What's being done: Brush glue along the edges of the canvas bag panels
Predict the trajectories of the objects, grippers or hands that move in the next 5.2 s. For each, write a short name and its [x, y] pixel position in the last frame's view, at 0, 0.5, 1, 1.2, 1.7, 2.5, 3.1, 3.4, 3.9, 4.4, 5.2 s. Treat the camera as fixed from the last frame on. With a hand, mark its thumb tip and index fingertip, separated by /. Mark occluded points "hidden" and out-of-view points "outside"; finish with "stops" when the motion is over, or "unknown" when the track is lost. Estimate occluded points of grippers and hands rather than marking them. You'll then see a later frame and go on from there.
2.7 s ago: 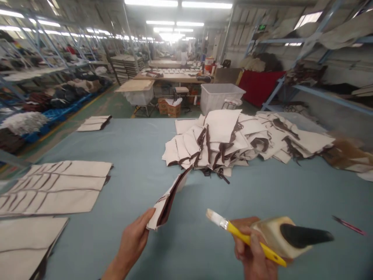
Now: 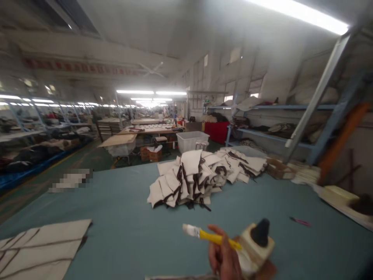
cream canvas bag panel with brown lining: hidden hidden hidden [189, 265] [158, 258] [165, 253] [165, 260] [166, 262] [165, 273] [162, 274] [160, 276]
yellow-handled glue brush: [212, 237] [241, 255] [248, 257] [220, 252] outside [201, 273] outside outside outside outside outside
right hand: [220, 236]/[203, 232] [258, 251]/[242, 252] [264, 257]/[249, 257] [223, 256]/[213, 252] outside [207, 262]/[200, 275] outside outside outside outside outside

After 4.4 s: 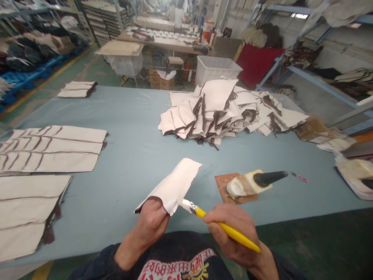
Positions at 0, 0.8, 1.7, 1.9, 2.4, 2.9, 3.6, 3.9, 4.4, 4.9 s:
cream canvas bag panel with brown lining: [171, 186] [169, 187] [196, 225] [195, 229] [183, 214] [184, 216] [174, 194] [180, 199] [185, 199] [188, 196]
yellow-handled glue brush: [218, 224] [201, 222] [210, 184] [212, 185] [203, 191] [195, 189] [194, 223] [197, 222] [211, 199] [207, 163]
left hand: [167, 208]/[173, 213] [166, 207]/[171, 218] [185, 209]/[191, 199] [185, 208]/[190, 198] [179, 198]/[180, 194] [175, 199]/[178, 192] [179, 194]/[182, 186] [174, 201]/[181, 191] [175, 203]/[182, 189] [167, 195]/[175, 193]
right hand: [208, 223]/[203, 228] [195, 212]/[189, 225] [214, 169]/[209, 181] [216, 174]/[206, 184] [209, 183]/[199, 188] [191, 192]/[187, 192] [190, 217]/[182, 217] [197, 216]/[189, 220] [208, 194]/[199, 194] [206, 159]/[200, 161]

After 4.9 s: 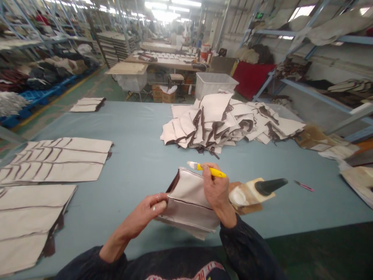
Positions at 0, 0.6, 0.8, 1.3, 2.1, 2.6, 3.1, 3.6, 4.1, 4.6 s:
cream canvas bag panel with brown lining: [189, 202] [176, 207] [174, 204] [173, 202] [173, 198] [173, 194] [175, 195] [175, 197] [179, 214] [178, 209]
yellow-handled glue brush: [207, 170] [210, 206] [207, 205] [187, 231] [186, 235] [192, 236] [201, 229] [203, 202] [198, 192] [196, 189]
left hand: [169, 201]/[177, 199] [172, 207]/[179, 207] [174, 207]/[181, 208] [172, 206]/[179, 204] [170, 208]/[176, 207] [168, 206]/[175, 202] [169, 207]/[177, 203] [170, 205]/[176, 199] [175, 196]/[178, 192] [182, 203]/[184, 196]
right hand: [205, 166]/[200, 169] [208, 202]/[200, 204] [207, 199]/[199, 204] [185, 234]/[178, 232] [183, 239]/[177, 235] [194, 241]/[184, 238] [196, 229]/[188, 228] [203, 196]/[195, 202] [203, 179]/[198, 188] [202, 181]/[194, 188]

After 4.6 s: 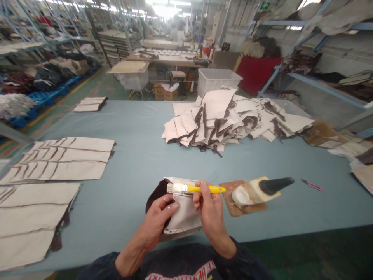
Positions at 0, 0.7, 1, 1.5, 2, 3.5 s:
cream canvas bag panel with brown lining: [178, 208] [178, 212] [183, 220] [176, 218] [177, 211] [181, 204]
yellow-handled glue brush: [196, 189] [203, 196] [204, 194] [195, 189] [201, 181] [248, 190]
left hand: [181, 203]/[184, 196] [180, 206]/[183, 191] [180, 206]/[185, 195] [176, 202]/[180, 193] [178, 201]/[178, 195] [170, 202]/[167, 205]
right hand: [202, 180]/[195, 187] [205, 192]/[198, 195] [206, 186]/[199, 192] [196, 184]/[190, 190] [199, 179]/[192, 179] [253, 187]/[243, 188]

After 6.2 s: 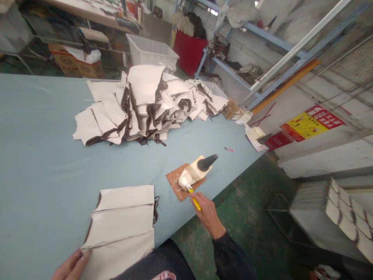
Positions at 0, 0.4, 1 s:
cream canvas bag panel with brown lining: hidden [123, 231] [119, 240]
yellow-handled glue brush: [193, 198] [197, 197] [152, 218]
right hand: [192, 200]/[187, 197] [195, 199]/[193, 197] [155, 210]/[151, 215]

